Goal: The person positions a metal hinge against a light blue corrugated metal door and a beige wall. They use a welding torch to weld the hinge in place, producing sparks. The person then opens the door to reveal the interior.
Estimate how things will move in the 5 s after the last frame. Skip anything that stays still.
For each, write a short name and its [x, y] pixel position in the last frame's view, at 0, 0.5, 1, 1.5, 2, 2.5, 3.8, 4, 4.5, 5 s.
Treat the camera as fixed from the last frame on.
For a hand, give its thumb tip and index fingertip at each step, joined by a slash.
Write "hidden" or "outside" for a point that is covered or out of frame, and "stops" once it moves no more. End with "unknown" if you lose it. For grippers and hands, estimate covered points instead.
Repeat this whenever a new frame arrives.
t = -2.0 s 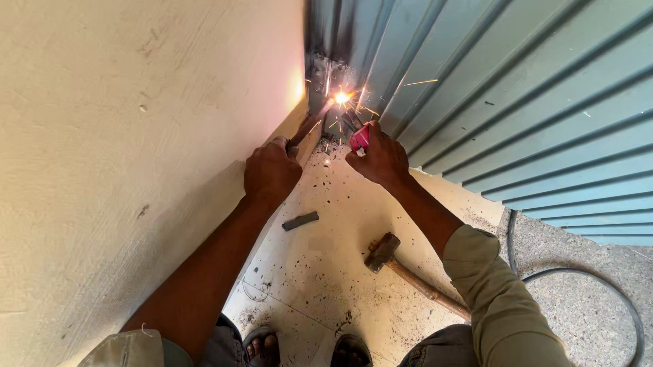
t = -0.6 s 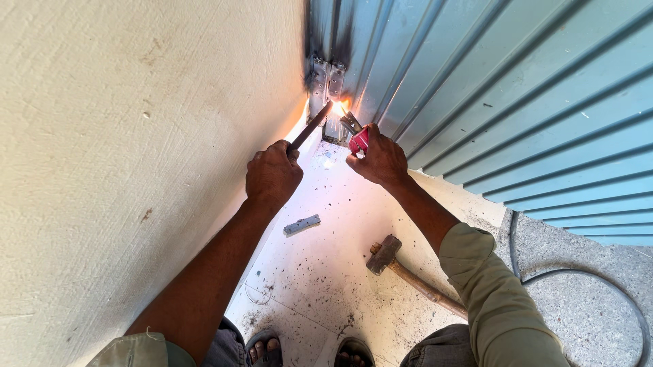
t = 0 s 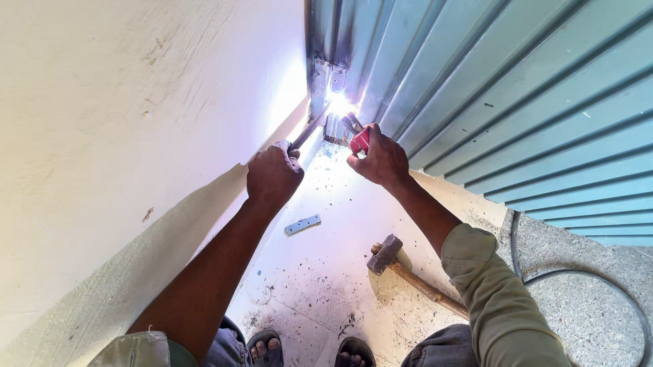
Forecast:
pink welding electrode holder: [359, 140] [365, 139] [376, 146] [382, 149] [362, 139] [366, 133] [341, 104] [346, 98] [345, 101] [342, 104]
dark metal chisel: [308, 131] [306, 129] [299, 146] [310, 145] [287, 187] [314, 259] outside stops
left hand: [292, 156]/[292, 156] [293, 156]/[289, 157] [306, 150]/[301, 156] [309, 147]/[305, 157] [297, 186]/[284, 184] [308, 246]/[304, 242] [338, 256]/[338, 252] [369, 263]/[354, 267] [349, 366]/[342, 360] [366, 359]/[360, 356]
right hand: [352, 158]/[367, 134] [357, 156]/[373, 125] [371, 163]/[383, 134] [377, 168]/[388, 138] [360, 158]/[372, 130] [354, 147]/[373, 119] [337, 123]/[358, 101] [331, 114]/[349, 97] [335, 118]/[361, 93] [332, 121]/[352, 102]

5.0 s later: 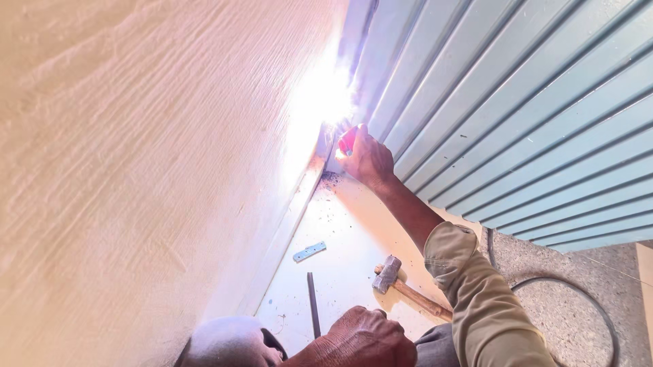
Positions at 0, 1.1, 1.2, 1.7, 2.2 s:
pink welding electrode holder: [347, 141] [347, 140] [346, 141] [342, 143] [344, 158]
left hand: [393, 358]/[386, 359] [400, 358]/[394, 360] [399, 357]/[393, 358] [399, 361]/[392, 360] [379, 359]/[368, 353]
right hand: [339, 155]/[354, 139] [339, 154]/[358, 134] [339, 153]/[359, 132] [338, 157]/[355, 132] [335, 182]/[354, 157]

